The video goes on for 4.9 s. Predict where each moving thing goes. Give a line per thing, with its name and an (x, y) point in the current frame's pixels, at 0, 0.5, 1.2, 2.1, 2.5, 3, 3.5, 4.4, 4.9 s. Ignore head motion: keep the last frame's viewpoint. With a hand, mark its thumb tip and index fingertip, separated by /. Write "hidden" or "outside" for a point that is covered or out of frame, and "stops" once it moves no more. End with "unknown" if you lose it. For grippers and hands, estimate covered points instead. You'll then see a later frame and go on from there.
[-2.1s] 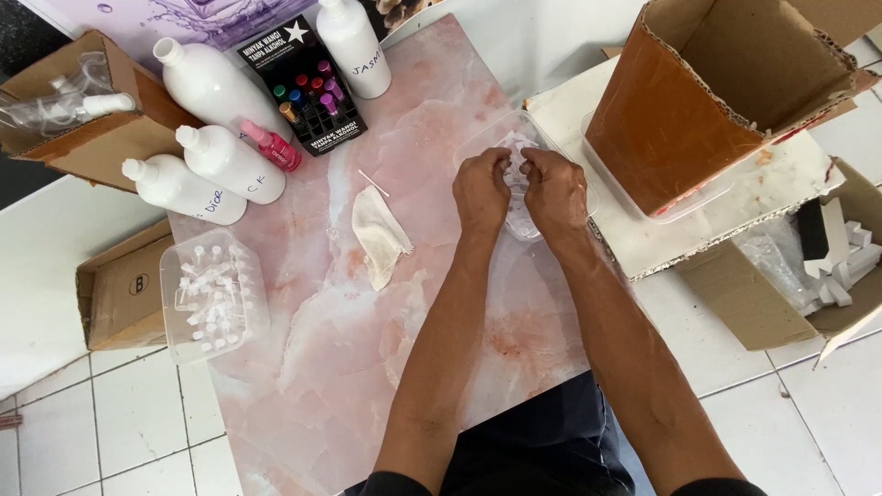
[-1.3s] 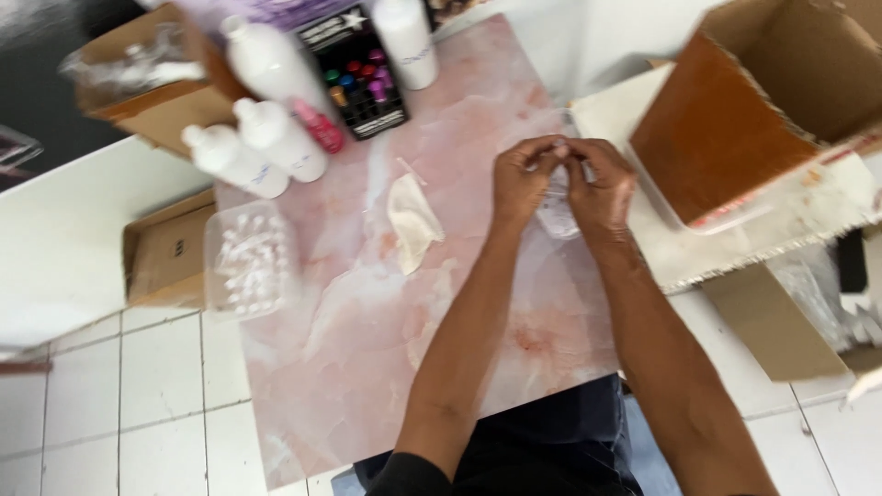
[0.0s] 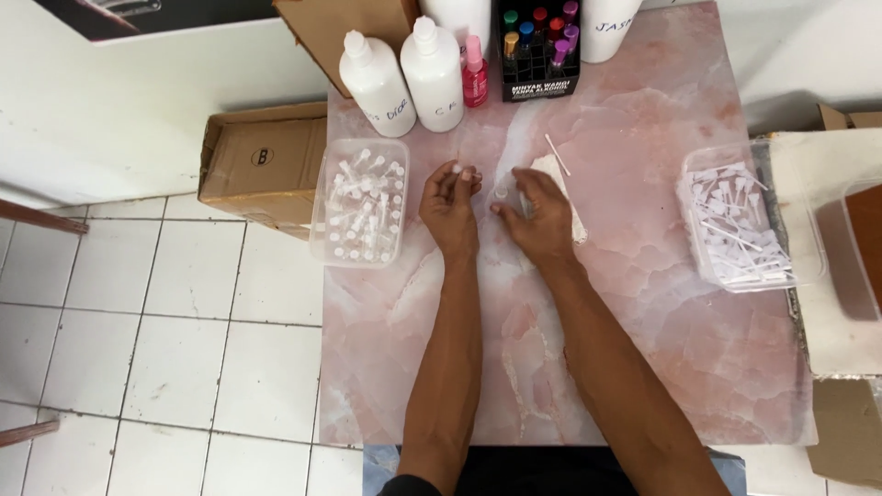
small clear vial: (502, 196) (496, 184) (494, 185) (501, 181) (506, 181) (506, 177) (506, 180) (509, 184) (510, 188)
white stopper with dip stick: (463, 171) (483, 172) (484, 175) (493, 175) (492, 172) (494, 170) (496, 175) (495, 178) (497, 188)
left hand: (468, 171)/(455, 161) (481, 171)/(470, 155) (486, 175)/(478, 159) (488, 176)/(489, 161) (484, 174)/(482, 162) (496, 177)/(488, 164) (499, 181)/(492, 172) (488, 180)/(489, 169) (494, 188)/(492, 180)
right hand: (496, 201)/(512, 172) (497, 197)/(498, 178) (498, 193)/(498, 174) (504, 184)/(508, 166) (506, 184)/(511, 171) (509, 184)/(513, 166) (511, 186)/(511, 171) (508, 193)/(515, 171) (520, 187)/(516, 170)

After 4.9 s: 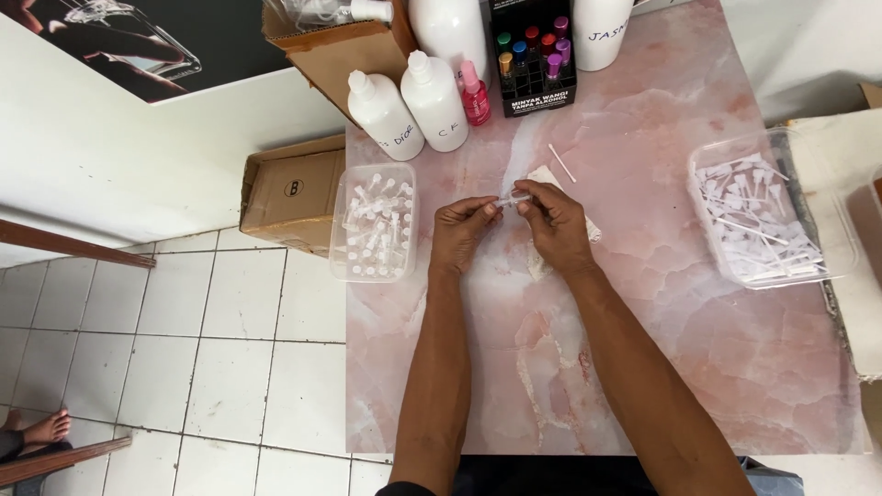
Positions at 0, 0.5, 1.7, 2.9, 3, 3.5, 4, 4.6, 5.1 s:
white cloth: (554, 209) (540, 236) (549, 226) (523, 234) (522, 235) (523, 236) (524, 228) (522, 232) (527, 235)
small clear vial: (513, 201) (516, 205) (490, 185) (493, 181) (497, 176) (500, 166) (497, 163) (497, 161) (505, 161)
white stopper with dip stick: (500, 203) (508, 207) (482, 180) (491, 173) (495, 170) (498, 159) (495, 156) (494, 155) (505, 154)
left hand: (498, 203)/(496, 196) (509, 206)/(514, 197) (479, 179)/(475, 172) (501, 187)/(490, 175) (503, 183)/(493, 168) (506, 179)/(496, 161) (504, 179)/(495, 160) (501, 171)/(497, 157) (507, 170)/(502, 148)
right hand: (521, 200)/(515, 185) (528, 199)/(524, 187) (492, 187)/(488, 169) (500, 187)/(496, 172) (507, 185)/(498, 165) (517, 176)/(503, 155) (516, 167)/(504, 149) (502, 164)/(500, 143) (512, 162)/(506, 149)

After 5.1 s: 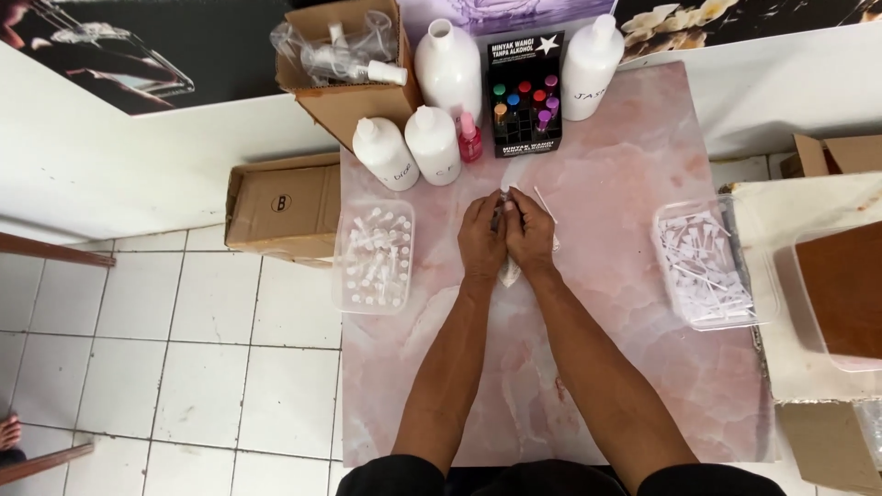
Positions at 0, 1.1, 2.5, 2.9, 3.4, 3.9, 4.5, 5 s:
small clear vial: (503, 201) (499, 198) (449, 223) (377, 250) hidden hidden hidden hidden
white stopper with dip stick: (503, 196) (499, 193) (444, 221) (374, 246) hidden hidden hidden hidden
left hand: (504, 209)/(500, 190) (500, 208)/(496, 199) (443, 223)/(443, 214) (370, 260)/(367, 253) (483, 280)/(491, 280) outside outside outside
right hand: (509, 203)/(504, 191) (507, 203)/(505, 178) (451, 226)/(443, 211) (395, 260)/(387, 243) (505, 351)/(477, 335) outside/(855, 411) outside outside

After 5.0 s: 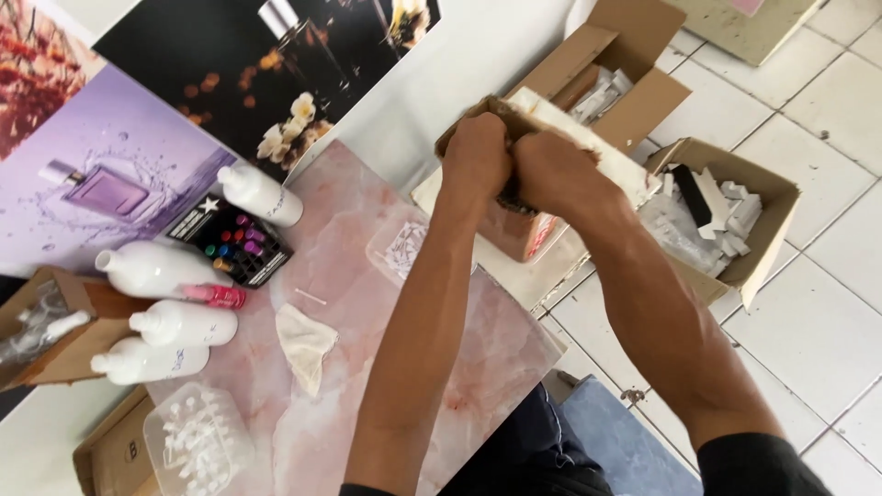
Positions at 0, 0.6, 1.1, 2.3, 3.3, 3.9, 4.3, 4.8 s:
small clear vial: hidden hidden hidden hidden (494, 106) (462, 89) (293, 226) (244, 376)
left hand: (503, 143)/(499, 152) (481, 172)/(484, 174) (479, 183)/(485, 181) (486, 140)/(490, 147) (496, 112)/(493, 96) (464, 87)/(460, 69) (297, 231)/(283, 211) (248, 375)/(235, 365)
right hand: (526, 183)/(526, 183) (517, 201)/(509, 204) (510, 202)/(516, 204) (522, 195)/(529, 200) (491, 129)/(491, 101) (469, 105)/(451, 86) (299, 231)/(291, 222) (252, 375)/(234, 371)

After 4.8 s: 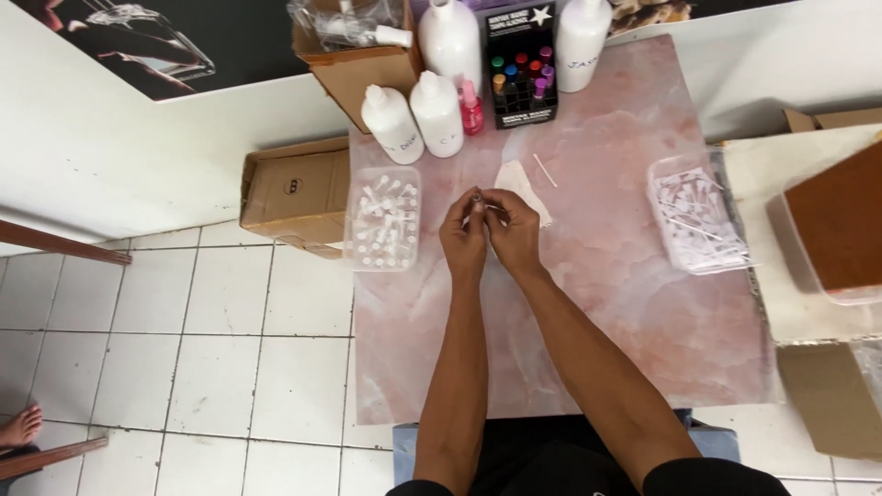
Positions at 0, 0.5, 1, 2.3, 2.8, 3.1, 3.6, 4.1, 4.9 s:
small clear vial: (477, 203) (491, 216) stops
left hand: (479, 204)/(475, 187) (491, 215)/(485, 202) stops
right hand: (483, 207)/(478, 192) (509, 216)/(503, 199) (500, 214)/(495, 199) stops

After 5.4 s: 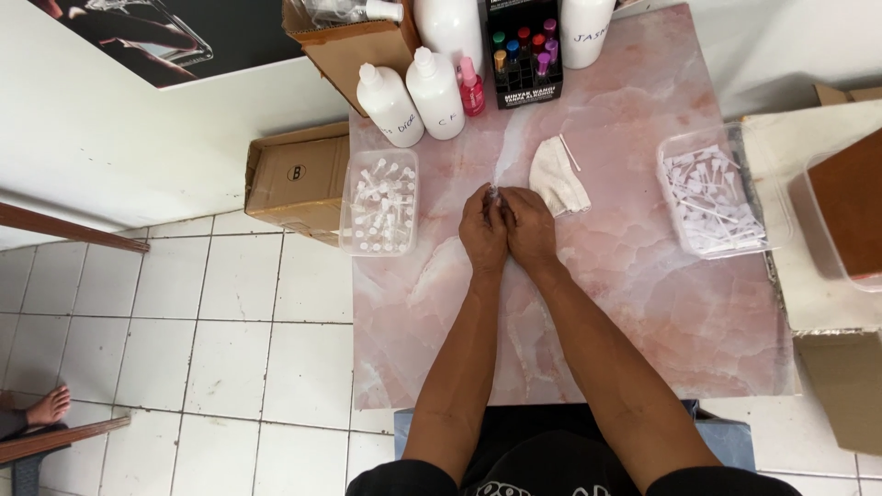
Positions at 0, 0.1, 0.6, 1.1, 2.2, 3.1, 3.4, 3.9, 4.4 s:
white cloth: (558, 176) (558, 176) (558, 176) (558, 176) (518, 201) (521, 226) (519, 223) (558, 177) (529, 166)
small clear vial: (493, 193) (494, 193) (495, 193) (493, 184) (483, 195) (492, 193) (488, 193) (486, 185) (513, 195)
left hand: (495, 198)/(487, 184) (496, 199)/(488, 184) (498, 201)/(490, 186) (497, 192)/(489, 178) (482, 191)/(481, 179) (490, 190)/(494, 192) (488, 189)/(490, 191) (481, 199)/(492, 179) (515, 201)/(514, 188)
right hand: (502, 203)/(495, 191) (503, 202)/(496, 190) (508, 206)/(499, 188) (508, 187)/(496, 175) (525, 181)/(520, 180) (499, 195)/(505, 187) (522, 217)/(531, 204) (553, 140)/(565, 145) (535, 179)/(538, 174)

